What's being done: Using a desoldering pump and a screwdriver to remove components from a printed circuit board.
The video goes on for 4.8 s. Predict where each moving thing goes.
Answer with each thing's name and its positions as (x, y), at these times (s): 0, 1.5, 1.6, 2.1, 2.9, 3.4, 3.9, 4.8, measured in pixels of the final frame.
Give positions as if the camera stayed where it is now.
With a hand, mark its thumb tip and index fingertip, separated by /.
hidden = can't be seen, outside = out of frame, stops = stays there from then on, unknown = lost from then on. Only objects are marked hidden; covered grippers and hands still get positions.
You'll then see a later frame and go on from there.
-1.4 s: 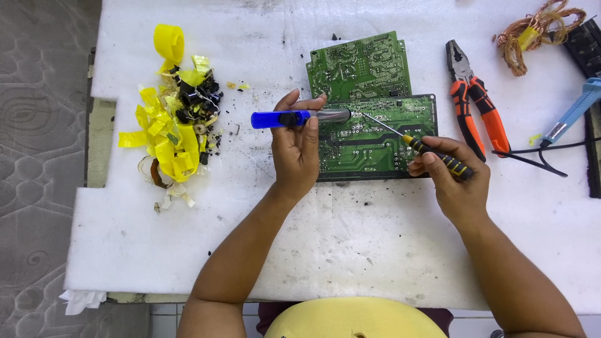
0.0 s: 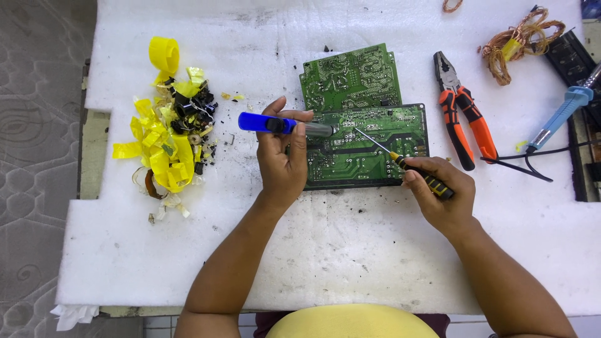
blue and silver desoldering pump: (289, 126) (285, 121) (274, 120) (281, 122) (280, 120) (265, 116) (265, 117) (298, 130)
black and yellow screwdriver: (403, 162) (419, 146) stops
left hand: (300, 128)/(283, 102) (289, 119)/(281, 100) (279, 115)/(268, 95) (283, 115)/(276, 98) (277, 114)/(272, 97) (265, 109)/(258, 94) (266, 112)/(257, 96) (300, 126)/(296, 107)
right hand: (409, 173)/(407, 163) (444, 140)/(431, 141) stops

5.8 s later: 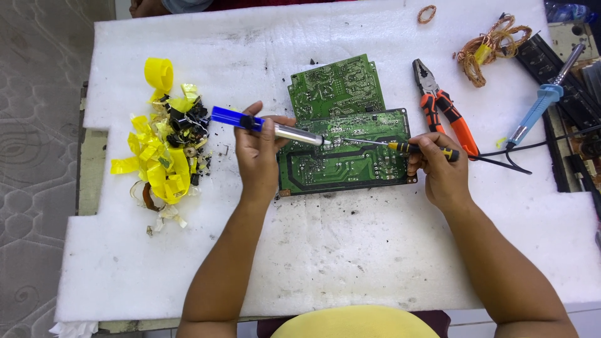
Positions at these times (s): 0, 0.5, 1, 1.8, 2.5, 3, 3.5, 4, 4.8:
blue and silver desoldering pump: (269, 128) (255, 124) (258, 124) (281, 130) (263, 126) (249, 125) (253, 126) (257, 128) (270, 133)
left hand: (267, 122)/(260, 107) (254, 120)/(244, 104) (262, 122)/(247, 104) (288, 131)/(272, 109) (268, 125)/(253, 103) (254, 121)/(239, 101) (262, 125)/(250, 101) (265, 127)/(255, 103) (279, 132)/(270, 109)

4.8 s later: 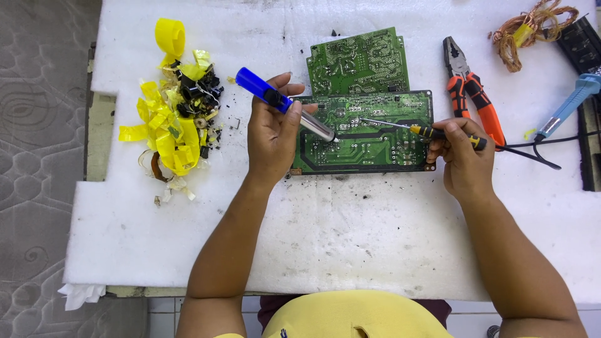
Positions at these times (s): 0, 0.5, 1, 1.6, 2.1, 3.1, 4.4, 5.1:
blue and silver desoldering pump: (287, 106) (288, 105) (297, 107) (303, 116) (305, 121) (283, 98) (297, 99) (288, 95)
black and yellow screwdriver: (423, 131) (422, 130) (422, 130) (421, 131) (421, 131) (420, 131) (421, 130) (439, 123)
left hand: (297, 105)/(289, 80) (296, 105)/(283, 77) (305, 109)/(292, 79) (315, 117)/(308, 86) (310, 121)/(319, 99) (287, 97)/(285, 82) (298, 96)/(297, 82) (291, 95)/(286, 78)
right hand: (449, 122)/(437, 126) (448, 123)/(436, 127) (447, 123)/(434, 124) (446, 124)/(434, 124) (446, 125)/(434, 126) (446, 124)/(434, 124) (448, 124)/(435, 125) (456, 122)/(454, 118)

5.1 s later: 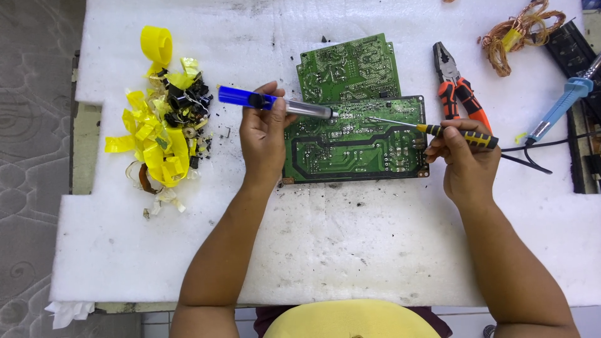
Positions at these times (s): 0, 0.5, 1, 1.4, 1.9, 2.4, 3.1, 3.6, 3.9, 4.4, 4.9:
blue and silver desoldering pump: (278, 104) (272, 103) (269, 102) (272, 104) (270, 105) (269, 103) (273, 105) (270, 105) (285, 112) (287, 113) (281, 107)
black and yellow screwdriver: (431, 130) (441, 126) (440, 126) (433, 130) (423, 135) stops
left hand: (281, 104)/(276, 87) (277, 103)/(271, 86) (271, 101)/(265, 85) (273, 102)/(269, 88) (271, 99)/(270, 89) (270, 98)/(268, 87) (270, 99)/(271, 87) (270, 100)/(269, 87) (286, 108)/(286, 94) (287, 107)/(288, 94) (282, 103)/(279, 90)
right hand: (448, 128)/(446, 124) (470, 121)/(458, 122) (469, 122)/(455, 121) (463, 127)/(447, 125) (453, 130)/(437, 129) stops

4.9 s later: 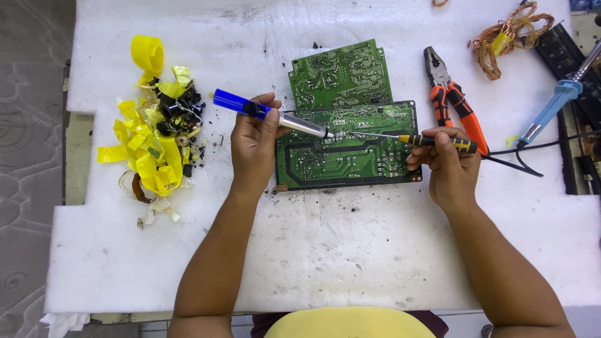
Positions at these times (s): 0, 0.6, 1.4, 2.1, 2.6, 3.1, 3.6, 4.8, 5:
blue and silver desoldering pump: (272, 115) (260, 110) (266, 114) (290, 73) (301, 73) (294, 90) (271, 99) (319, 84) (324, 89)
black and yellow screwdriver: (412, 139) (423, 132) (415, 134) stops
left hand: (273, 112)/(271, 99) (258, 107)/(255, 95) (274, 113)/(272, 99) (300, 71)/(300, 50) (313, 74)/(312, 55) (262, 84)/(317, 89) (228, 76)/(285, 111) (337, 85)/(325, 54) (340, 87)/(335, 56)
right hand: (442, 134)/(425, 132) (453, 131)/(437, 127) (441, 134)/(428, 130) stops

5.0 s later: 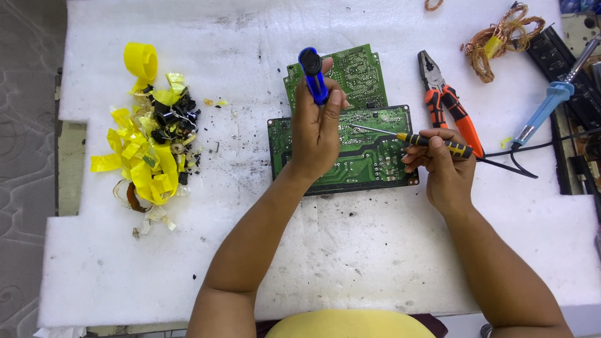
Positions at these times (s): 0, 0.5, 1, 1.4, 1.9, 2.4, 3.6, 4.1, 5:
blue and silver desoldering pump: (319, 96) (257, 108) (280, 92) (294, 93) (302, 93) (242, 106) (295, 95) (318, 95) (285, 92)
black and yellow screwdriver: (410, 138) (409, 137) (406, 143) (405, 143) (405, 143) (405, 142) (400, 145) stops
left hand: (335, 94)/(329, 63) (224, 81)/(274, 113) (277, 85)/(286, 65) (298, 90)/(300, 69) (313, 86)/(311, 64) (208, 76)/(263, 111) (302, 92)/(294, 68) (330, 95)/(324, 64) (288, 86)/(288, 56)
right hand: (436, 139)/(423, 134) (435, 137)/(423, 133) (427, 147)/(421, 140) (427, 147)/(421, 140) (426, 145)/(419, 139) (427, 145)/(420, 139) (418, 151)/(413, 142) stops

